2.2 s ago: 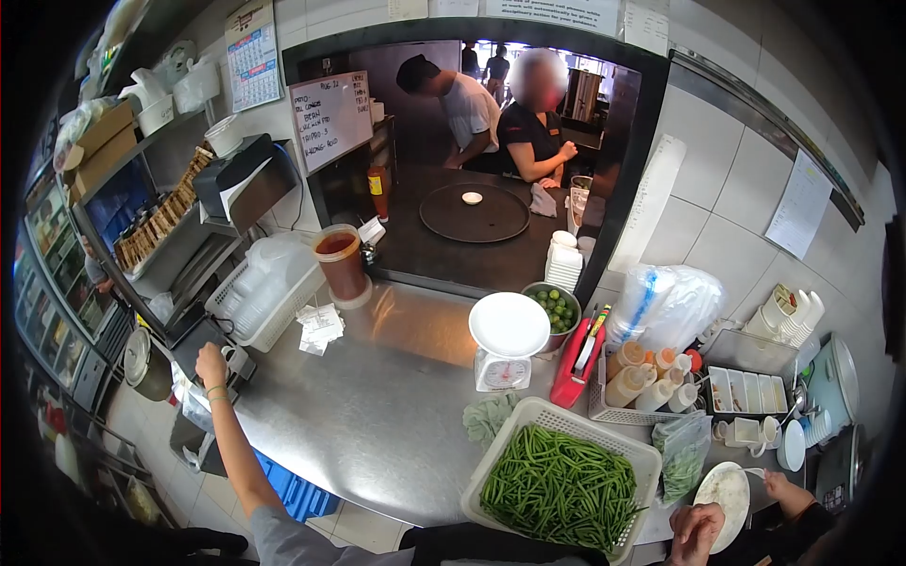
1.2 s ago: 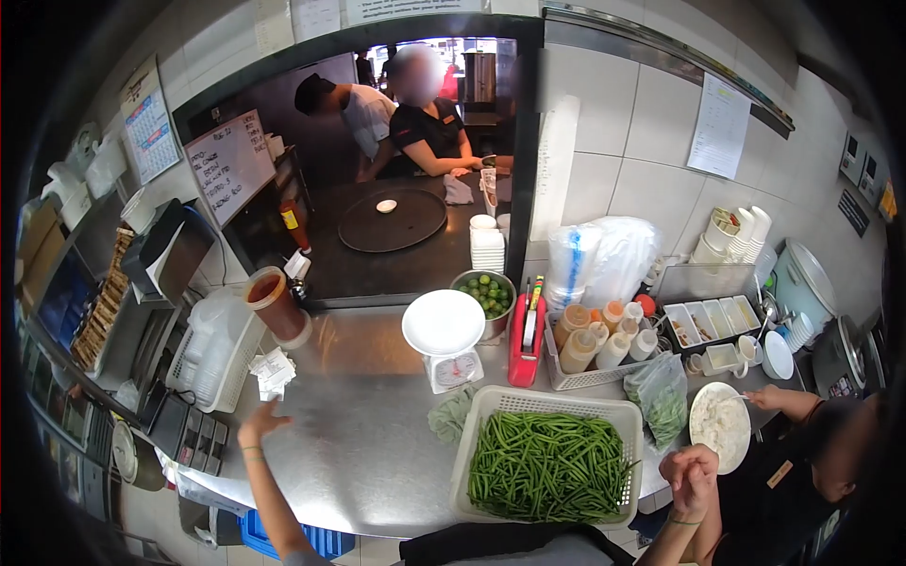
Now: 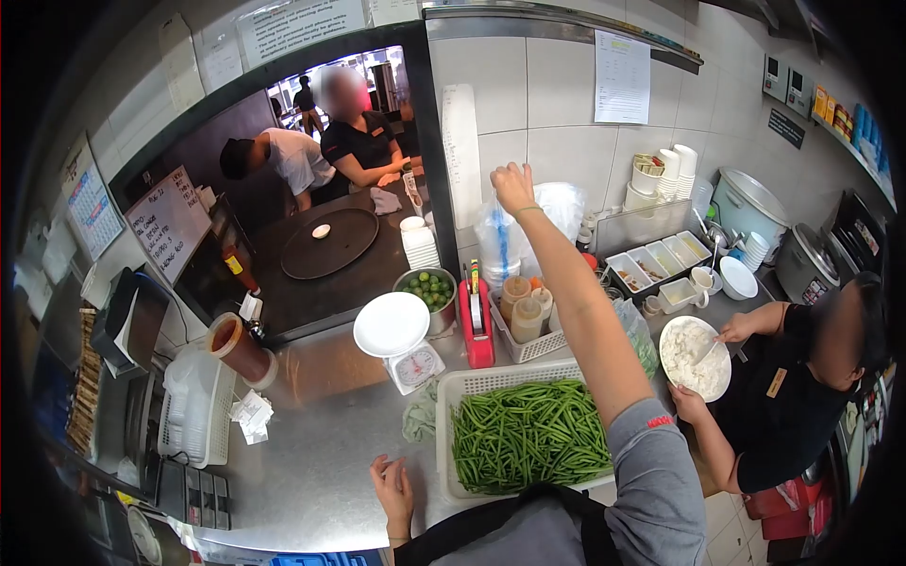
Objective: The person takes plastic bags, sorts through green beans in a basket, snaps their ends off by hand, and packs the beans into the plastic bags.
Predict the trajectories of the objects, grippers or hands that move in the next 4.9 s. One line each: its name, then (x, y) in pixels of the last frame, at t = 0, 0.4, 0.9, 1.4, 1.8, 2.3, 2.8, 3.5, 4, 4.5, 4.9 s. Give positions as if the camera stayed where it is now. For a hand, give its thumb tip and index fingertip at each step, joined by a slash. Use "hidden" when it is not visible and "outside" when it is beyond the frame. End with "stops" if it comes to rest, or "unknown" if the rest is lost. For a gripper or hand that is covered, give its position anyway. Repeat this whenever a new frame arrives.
clear plastic bag: (500, 233) (489, 196) (460, 348) (407, 380) (410, 380) (407, 381) (406, 382) (428, 385) (441, 386) (458, 399) (499, 394)
left hand: (404, 471)/(403, 461) (444, 442)/(443, 427) (449, 409)/(444, 394) (463, 413)/(441, 388) (463, 414)/(442, 390) (461, 415)/(439, 392) (460, 417)/(438, 394) (468, 422)/(459, 398) (482, 424)/(466, 400) (516, 460)/(483, 412) (539, 470)/(530, 416)
right hand: (504, 183)/(499, 185) (495, 128)/(492, 124) (489, 315)/(483, 313) (489, 438)/(486, 397) (477, 469)/(464, 422) (482, 462)/(465, 428) (478, 456)/(470, 424) (476, 435)/(480, 418) (500, 402)/(502, 386) (555, 421)/(555, 397) (553, 433)/(556, 412)

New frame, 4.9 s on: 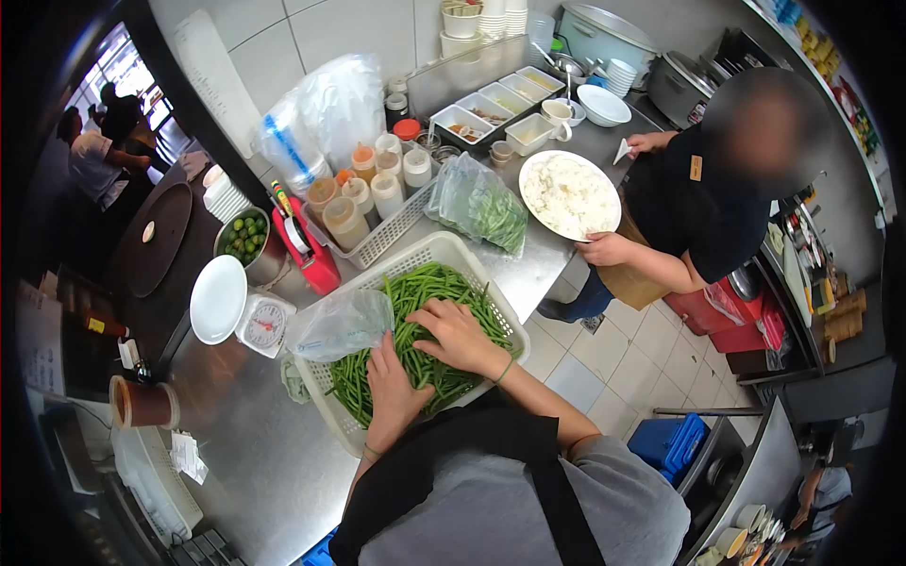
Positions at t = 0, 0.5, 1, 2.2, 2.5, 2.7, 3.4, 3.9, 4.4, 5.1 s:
clear plastic bag: (341, 324) (332, 332) (298, 346) (307, 306) (284, 332) (292, 340) (297, 332) (314, 332) (310, 333) (318, 316)
left hand: (427, 388)/(385, 335) (380, 382)/(361, 349) (373, 372)/(345, 347) (364, 360)/(330, 325) (360, 367)/(314, 341) (365, 371)/(322, 347) (382, 358)/(329, 330) (393, 361)/(348, 333) (381, 364)/(336, 335) (388, 362)/(359, 326)
right hand: (419, 345)/(412, 319) (400, 358)/(398, 311) (356, 393)/(356, 317) (354, 357)/(341, 347) (358, 349)/(351, 332) (394, 300)/(404, 248) (452, 320)/(443, 278) (446, 354)/(446, 300) (437, 337)/(437, 307) (402, 357)/(395, 310)

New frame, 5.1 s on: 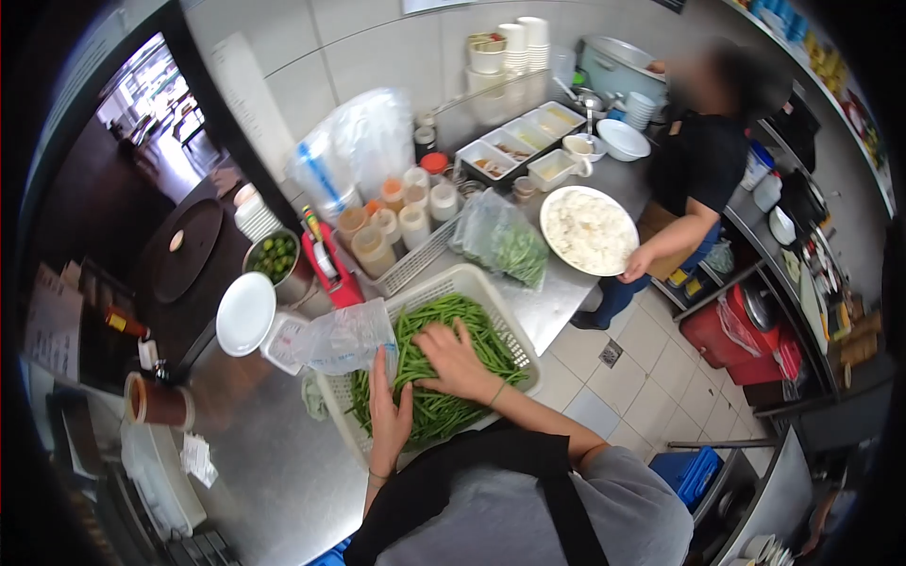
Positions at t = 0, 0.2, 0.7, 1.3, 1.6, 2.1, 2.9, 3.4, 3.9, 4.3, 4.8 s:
clear plastic bag: (344, 338) (346, 334) (307, 348) (342, 316) (329, 319) (347, 321) (365, 309) (350, 347) (375, 371) (388, 358) (368, 359)
handful of green beans: hidden (432, 341) (411, 345) (398, 330) (408, 325) (416, 339) (421, 332) (414, 336) (404, 358) (422, 318) (415, 370)
left hand: (408, 385)/(382, 350) (400, 386)/(376, 349) (355, 393)/(322, 362) (356, 368)/(351, 346) (357, 364)/(350, 344) (363, 364)/(362, 345) (342, 365)/(360, 345) (349, 394)/(318, 360) (353, 383)/(340, 379) (350, 411)/(348, 381) (380, 414)/(353, 361)
right hand: (422, 382)/(417, 337) (423, 374)/(419, 341) (403, 358)/(396, 332) (385, 347)/(386, 336) (392, 346)/(386, 337) (391, 327)/(390, 331) (381, 326)/(385, 331) (389, 386)/(370, 360) (379, 401)/(377, 369) (398, 347)/(405, 334) (360, 403)/(362, 387)

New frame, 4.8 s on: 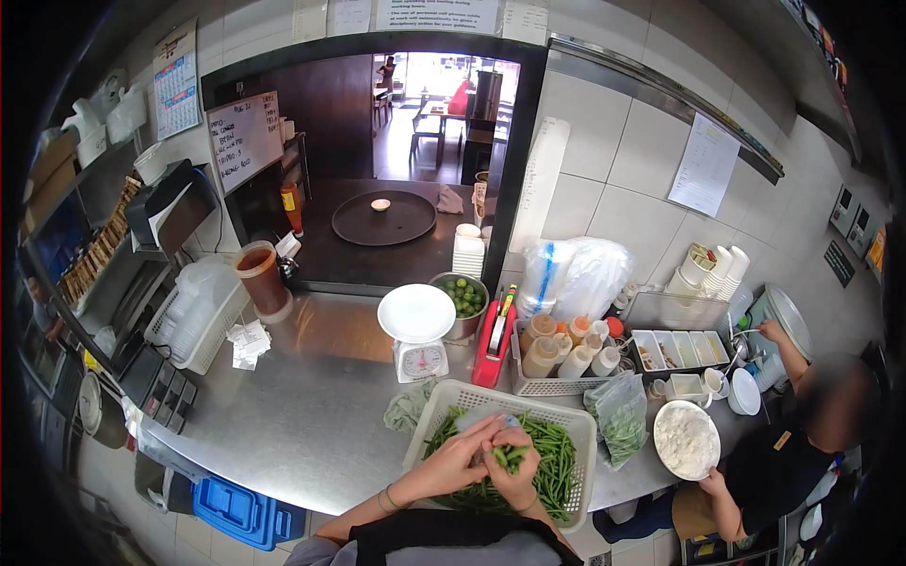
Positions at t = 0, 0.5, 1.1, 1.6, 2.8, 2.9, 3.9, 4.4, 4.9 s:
clear plastic bag: (483, 423) (468, 416) (484, 425) (469, 423) (484, 379) (471, 344) (422, 322) stops
handful of green beans: (510, 456) (495, 450) (537, 431) (511, 436) (485, 405) (464, 385) (411, 313) stops
left hand: (485, 463)/(505, 418) (481, 457)/(504, 428) (471, 435)/(481, 407) (490, 455)/(499, 411) (462, 379)/(487, 342) (452, 330)/(467, 289) (513, 438)/(497, 412) (508, 473)/(504, 432) (505, 472)/(509, 438)
right hand: (483, 446)/(498, 438) (477, 449)/(485, 431) (513, 423)/(513, 423) (491, 435)/(500, 421) (556, 437)/(554, 422) (567, 441)/(565, 430) (534, 450)/(537, 445) (535, 448)/(538, 444) (540, 447)/(543, 442)

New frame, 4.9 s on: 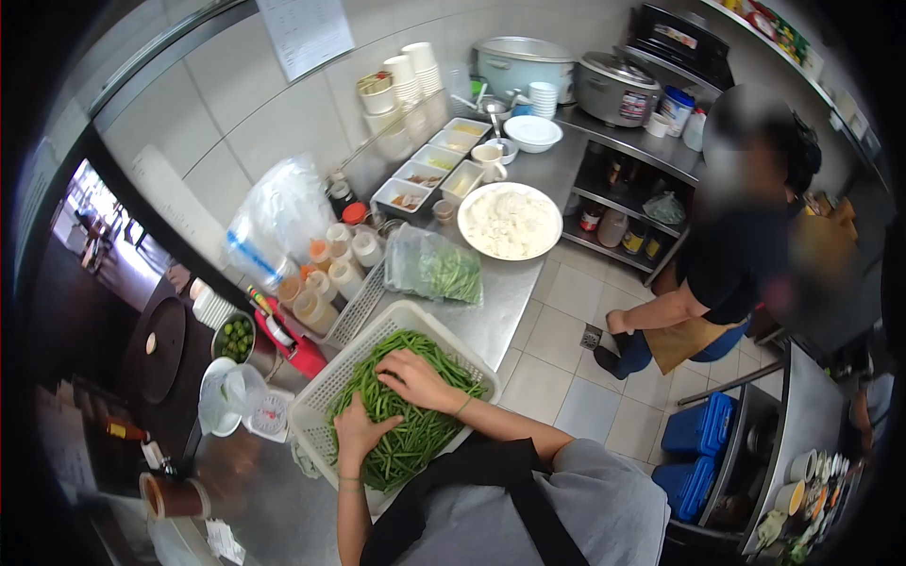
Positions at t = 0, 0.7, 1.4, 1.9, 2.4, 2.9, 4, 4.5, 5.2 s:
handful of green beans: hidden (341, 411) (362, 371) (339, 394) (339, 387) (340, 406) (360, 395) (365, 399) (426, 324)
left hand: (394, 418)/(366, 394) (357, 429)/(339, 399) (353, 423)/(329, 395) (310, 410)/(321, 384) (323, 410)/(331, 390) (311, 392)/(337, 385) (375, 413)/(376, 415) (387, 422)/(369, 406) (396, 360)/(385, 352)
right hand: (383, 378)/(382, 371) (365, 414)/(349, 382) (351, 343)/(345, 353) (331, 353)/(322, 368) (318, 401)/(316, 385) (338, 433)/(339, 429) (349, 385)/(338, 391) (350, 378)/(335, 375) (414, 306)/(404, 295)

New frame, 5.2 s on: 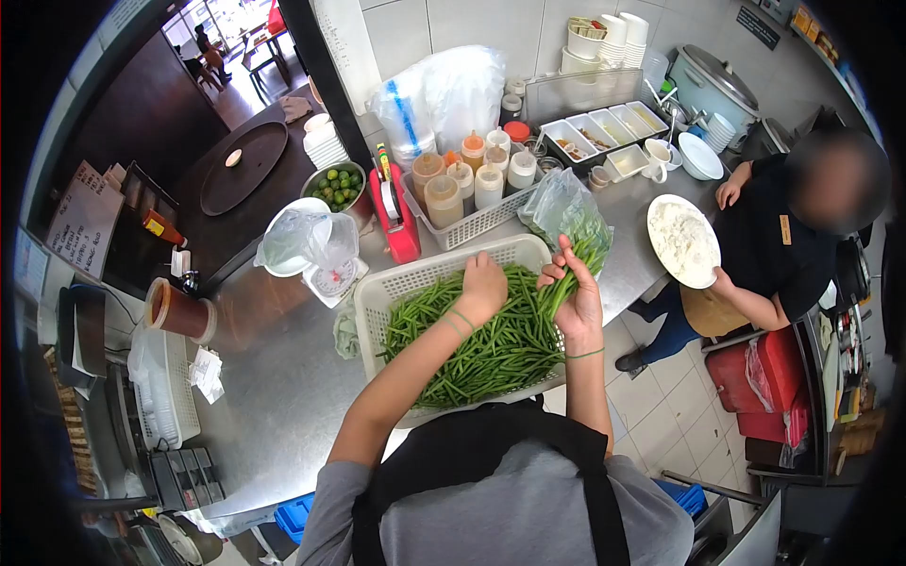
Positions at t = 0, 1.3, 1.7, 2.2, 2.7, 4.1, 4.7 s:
clear plastic bag: (307, 241) (307, 241) (307, 241) (307, 241) (307, 241) (427, 264) (447, 301)
handful of green beans: (290, 241) (290, 241) (290, 241) (290, 241) (290, 241) (425, 316) hidden
handful of green beans: (569, 275) (486, 312) (493, 294) (462, 284) (458, 294) (528, 267) (479, 299)
left hand: (497, 288)/(490, 276) (466, 319)/(458, 314) (473, 321)/(466, 304) (397, 296)/(429, 277) (402, 306)/(430, 287) (392, 283)/(372, 214) (470, 336)/(458, 273)
right hand: (570, 252)/(562, 236) (469, 299)/(468, 283) (482, 277)/(480, 266) (449, 279)/(462, 246) (443, 288)/(450, 277) (527, 244)/(520, 239) (479, 318)/(468, 288)

